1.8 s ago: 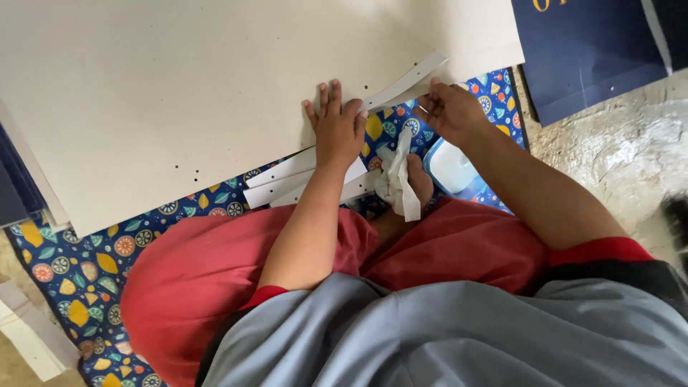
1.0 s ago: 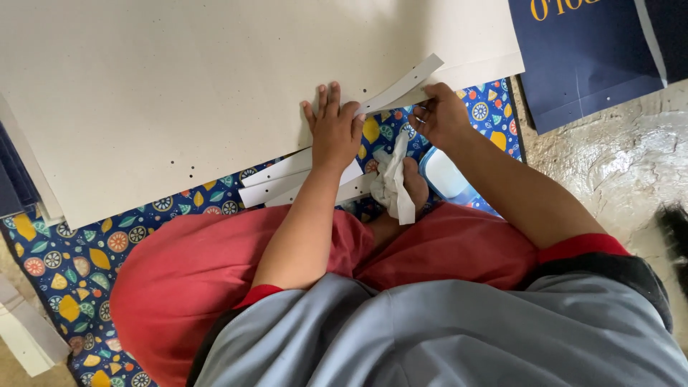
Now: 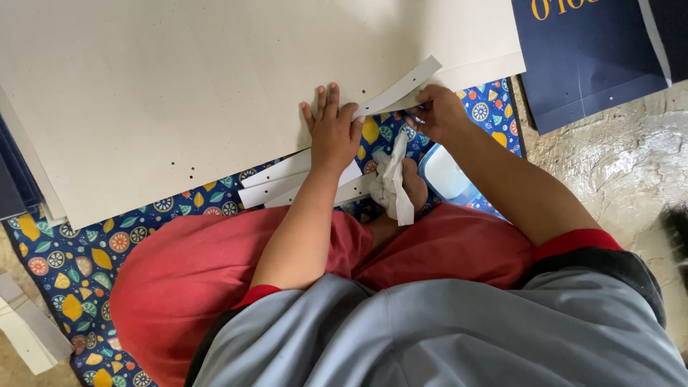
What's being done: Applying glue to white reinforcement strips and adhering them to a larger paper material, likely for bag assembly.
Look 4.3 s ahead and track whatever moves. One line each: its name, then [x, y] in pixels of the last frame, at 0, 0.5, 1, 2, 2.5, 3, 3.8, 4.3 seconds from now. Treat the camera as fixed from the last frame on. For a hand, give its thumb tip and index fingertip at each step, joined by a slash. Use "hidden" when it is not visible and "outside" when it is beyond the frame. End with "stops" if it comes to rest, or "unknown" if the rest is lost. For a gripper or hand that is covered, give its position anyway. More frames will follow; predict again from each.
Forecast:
white paper strip with holes: [398, 90] [400, 99] [396, 106] [399, 114] [399, 114] [389, 111] stops
left hand: [363, 116]/[357, 108] [366, 123]/[360, 110] [364, 129]/[360, 111] [362, 138]/[363, 116] [360, 138]/[362, 115] [353, 133]/[354, 109] stops
right hand: [422, 98]/[423, 96] [445, 106]/[442, 116] [433, 110]/[427, 84] [437, 119]/[431, 95] [440, 120]/[436, 90] [434, 122]/[427, 101] [427, 117]/[423, 102] [428, 116]/[423, 100]

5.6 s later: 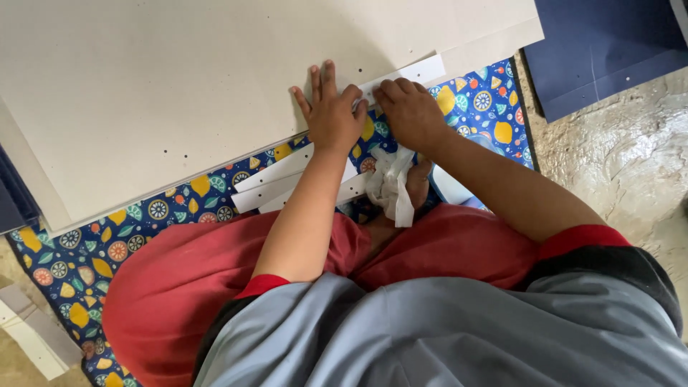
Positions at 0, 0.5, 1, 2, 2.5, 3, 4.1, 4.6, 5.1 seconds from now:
white paper strip with holes: [400, 78] [393, 84] [382, 87] [368, 118] stops
white paper strip with holes: [282, 188] [282, 188] [282, 188] [282, 188] [317, 171] [308, 194] [313, 170] [356, 150] [373, 135]
left hand: [360, 102]/[353, 100] [357, 104]/[352, 101] [365, 100]/[364, 88] [322, 173]/[315, 160] [310, 180]/[311, 177] [293, 197]/[294, 188] [293, 193]/[288, 184] [335, 180]/[322, 163] [344, 174]/[344, 147]
right hand: [429, 78]/[417, 68] [432, 80]/[422, 70] [407, 102]/[391, 77] [369, 144]/[358, 129] [347, 206]/[339, 187] [347, 220]/[340, 206] [344, 190]/[338, 173] [383, 156]/[390, 157] [505, 139]/[507, 127]

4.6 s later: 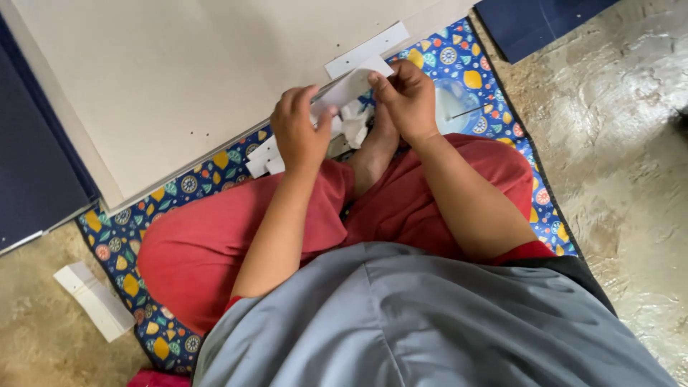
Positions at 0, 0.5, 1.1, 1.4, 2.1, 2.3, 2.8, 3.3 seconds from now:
white paper strip with holes: [350, 86] [366, 76] [349, 81] [356, 91] [352, 90] stops
blue plastic glue tub: [454, 110] [454, 110] [430, 106] [412, 94] stops
thin dark glue applicator stick: [467, 112] [467, 112] [451, 107] [432, 99] [425, 90] [416, 87] [398, 86] [404, 90]
left hand: [334, 112]/[321, 95] [342, 108]/[340, 86] [327, 111]/[325, 92] [333, 115]/[336, 97] [327, 113]/[329, 95] [324, 114]/[327, 97] stops
right hand: [373, 81]/[380, 82] [492, 72]/[493, 62] [453, 82]/[457, 83] [439, 79]/[445, 70] [428, 86]/[431, 79] [423, 76]/[425, 72] [411, 73]/[418, 77] [420, 73]/[423, 79]

